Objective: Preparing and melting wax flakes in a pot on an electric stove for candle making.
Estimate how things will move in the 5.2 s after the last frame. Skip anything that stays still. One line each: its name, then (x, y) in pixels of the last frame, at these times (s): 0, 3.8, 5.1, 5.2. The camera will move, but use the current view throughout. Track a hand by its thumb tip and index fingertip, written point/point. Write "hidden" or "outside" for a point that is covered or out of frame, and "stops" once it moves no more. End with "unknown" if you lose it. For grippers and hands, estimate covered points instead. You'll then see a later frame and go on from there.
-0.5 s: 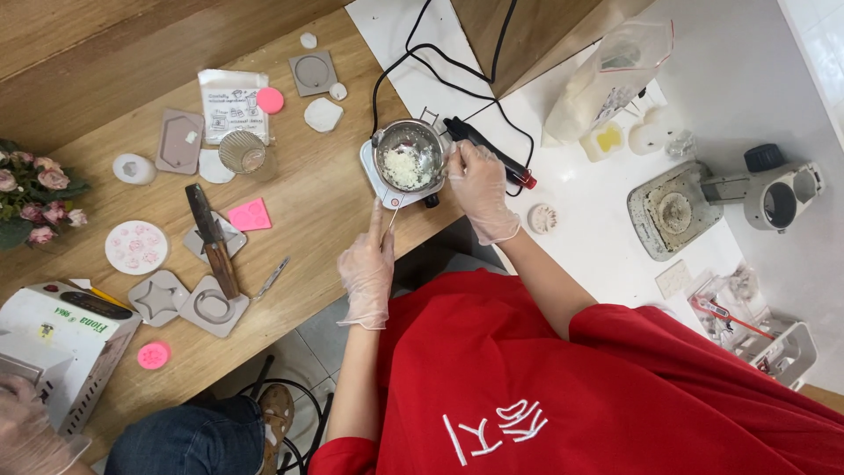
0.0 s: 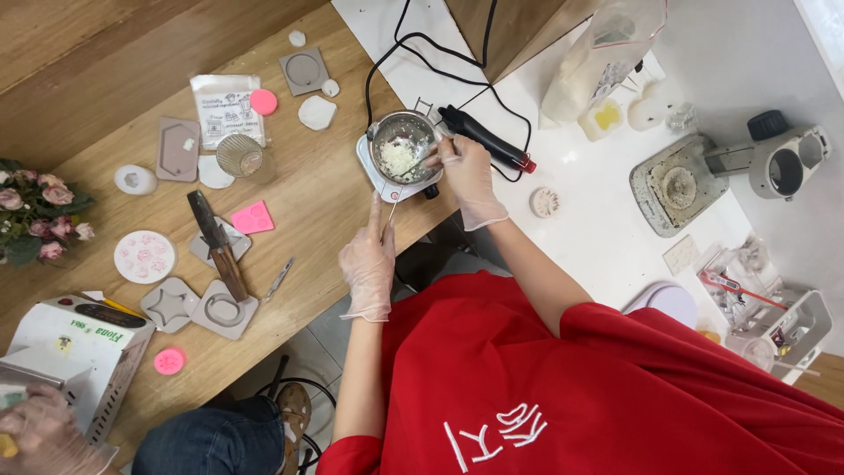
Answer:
small yellow stirring spoon: (422, 162) (455, 179) stops
steel melting pot with wire handle: (404, 148) (449, 143) stops
left hand: (392, 224)/(381, 191) (477, 257)/(490, 237) (523, 294)/(502, 266) (520, 295)/(499, 270)

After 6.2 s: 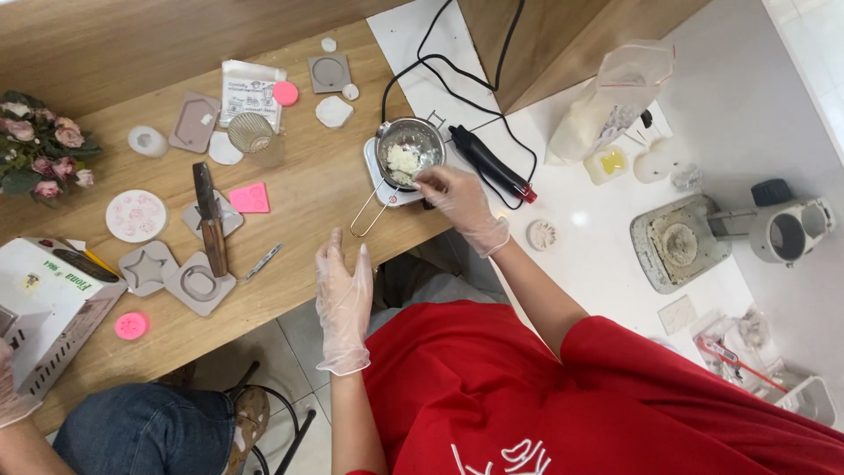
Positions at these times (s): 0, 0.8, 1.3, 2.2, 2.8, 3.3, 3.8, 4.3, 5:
small yellow stirring spoon: (417, 181) (415, 167) (414, 167) (425, 165) (414, 163) stops
steel melting pot with wire handle: (410, 153) (400, 160) (404, 156) (406, 160) (404, 162) (404, 163) (402, 163) (402, 162) (395, 165)
left hand: (365, 249)/(339, 230) (370, 238)/(359, 208) (371, 241)/(361, 206) (378, 241)/(366, 209) (379, 243)/(367, 213) (377, 245)/(366, 213) (378, 246)/(366, 214) (379, 244)/(366, 213) (383, 235)/(352, 195)
right hand: (413, 189)/(413, 177) (430, 151)/(419, 160) (424, 163)/(418, 157) (429, 160)/(422, 169) (426, 157)/(413, 164) (432, 160)/(421, 168) (421, 161)/(418, 155) (421, 171)/(413, 164) (423, 161)/(423, 166)

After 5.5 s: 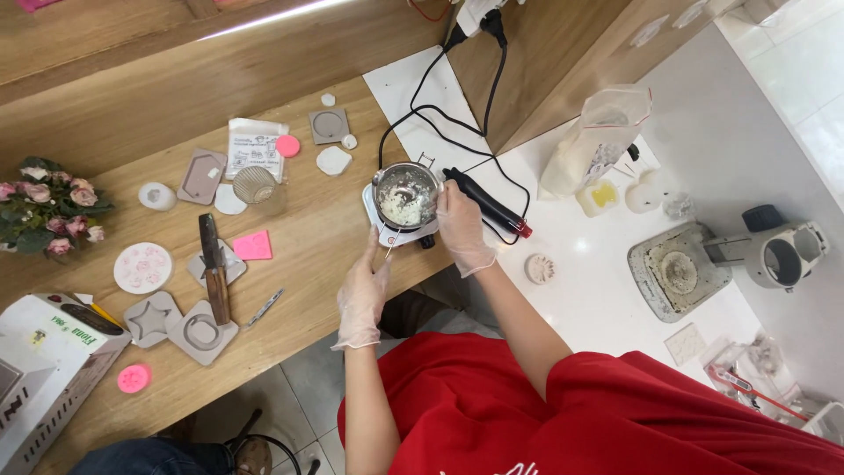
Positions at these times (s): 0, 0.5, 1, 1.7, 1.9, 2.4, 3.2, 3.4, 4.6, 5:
small yellow stirring spoon: (427, 194) (432, 189) (409, 210) (417, 195) (411, 194) (408, 196) (425, 203) (422, 208) (407, 195) (424, 192)
right hand: (437, 186)/(437, 198) (444, 180)/(439, 182) (411, 210)/(408, 217) (422, 179)/(418, 184) (414, 188)/(412, 191) (413, 201)/(412, 200) (431, 200)/(430, 199) (423, 204)/(422, 205) (410, 188)/(406, 196) (431, 177)/(424, 187)

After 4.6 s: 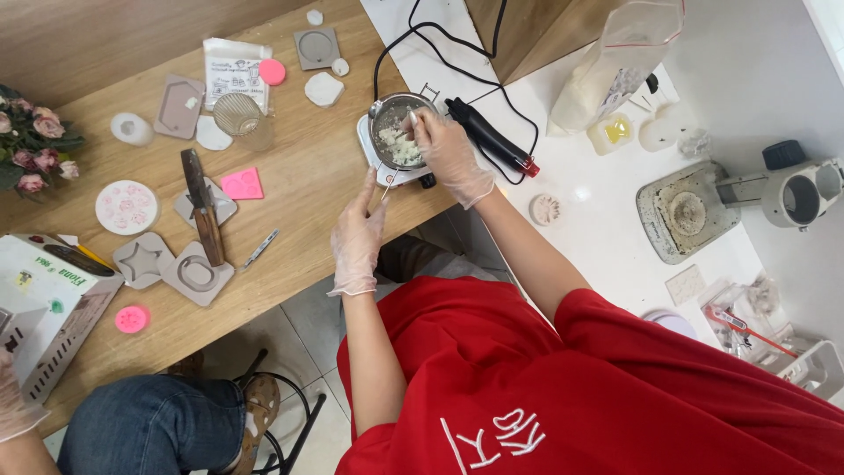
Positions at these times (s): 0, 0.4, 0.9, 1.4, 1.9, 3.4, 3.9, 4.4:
small yellow stirring spoon: (409, 125) (427, 123) (433, 127) (430, 129) (432, 135) stops
right hand: (412, 117)/(407, 128) (436, 105)/(427, 117) (445, 105)/(437, 112) (445, 108)/(436, 117) (444, 114)/(438, 126) (451, 106)/(443, 112) (451, 111)/(445, 125) (444, 113)/(439, 130)

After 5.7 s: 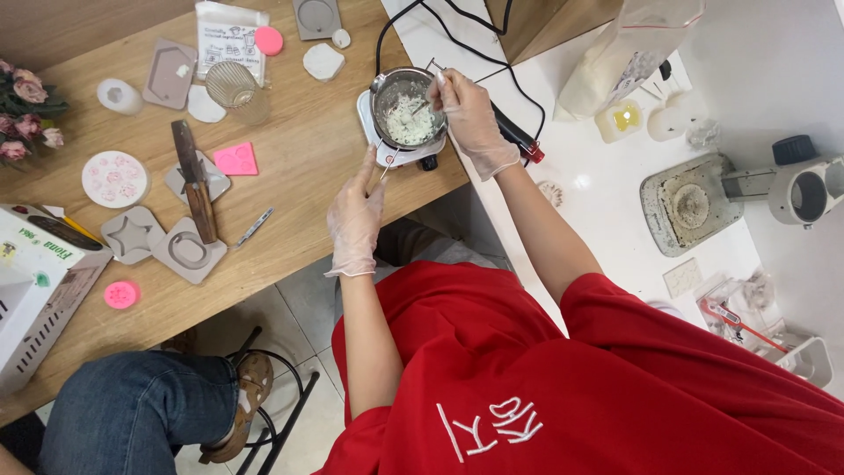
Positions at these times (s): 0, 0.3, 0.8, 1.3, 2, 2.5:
left hand: (384, 186)/(374, 148) (385, 187)/(375, 147) (383, 187)/(373, 149) (385, 182)/(373, 147) (343, 197)/(327, 190) (375, 183)/(337, 142)
right hand: (437, 79)/(430, 95) (428, 83)/(421, 97) (431, 81)/(423, 89) (470, 86)/(478, 71) (418, 164)/(434, 162) (417, 167)/(432, 164)

